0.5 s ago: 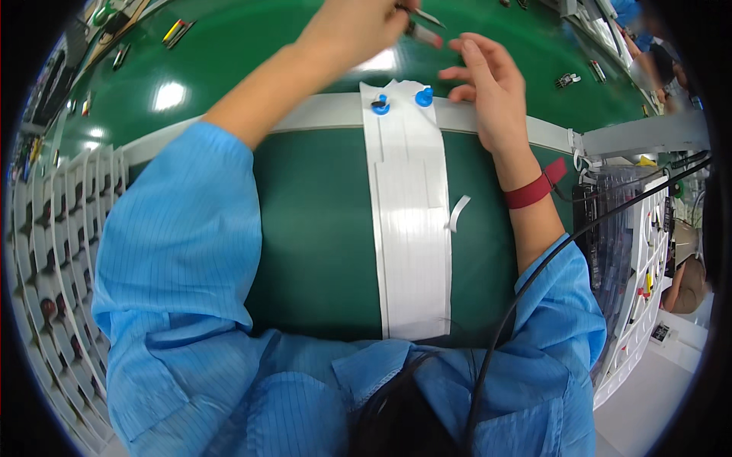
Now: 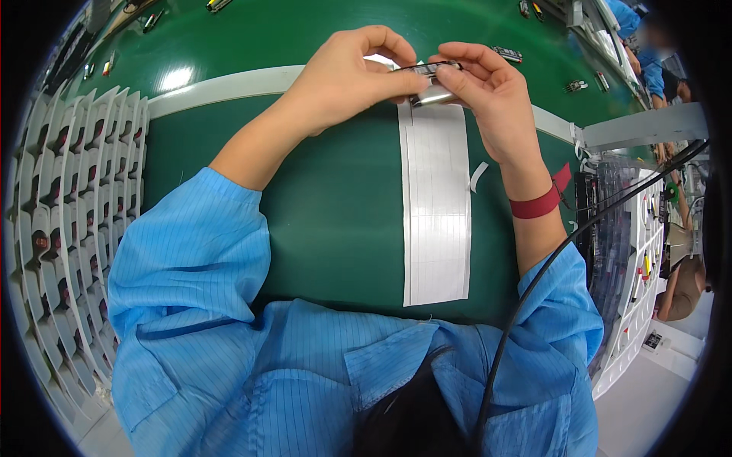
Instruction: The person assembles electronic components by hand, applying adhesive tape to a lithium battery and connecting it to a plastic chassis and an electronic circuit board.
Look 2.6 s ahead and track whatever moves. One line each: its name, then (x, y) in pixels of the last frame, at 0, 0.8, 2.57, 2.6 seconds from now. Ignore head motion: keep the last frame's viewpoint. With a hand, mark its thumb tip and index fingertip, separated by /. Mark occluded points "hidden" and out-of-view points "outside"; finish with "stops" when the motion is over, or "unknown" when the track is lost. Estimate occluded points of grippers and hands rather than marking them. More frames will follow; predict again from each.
black circuit board with silver battery: (430, 82) (410, 46) (426, 90) (425, 91)
left hand: (412, 74)/(411, 67) (375, 37)/(385, 37) (402, 70)/(412, 75) (402, 69)/(412, 74)
right hand: (444, 71)/(441, 53) (437, 94)/(433, 75) (449, 78)/(459, 60) (448, 79)/(459, 60)

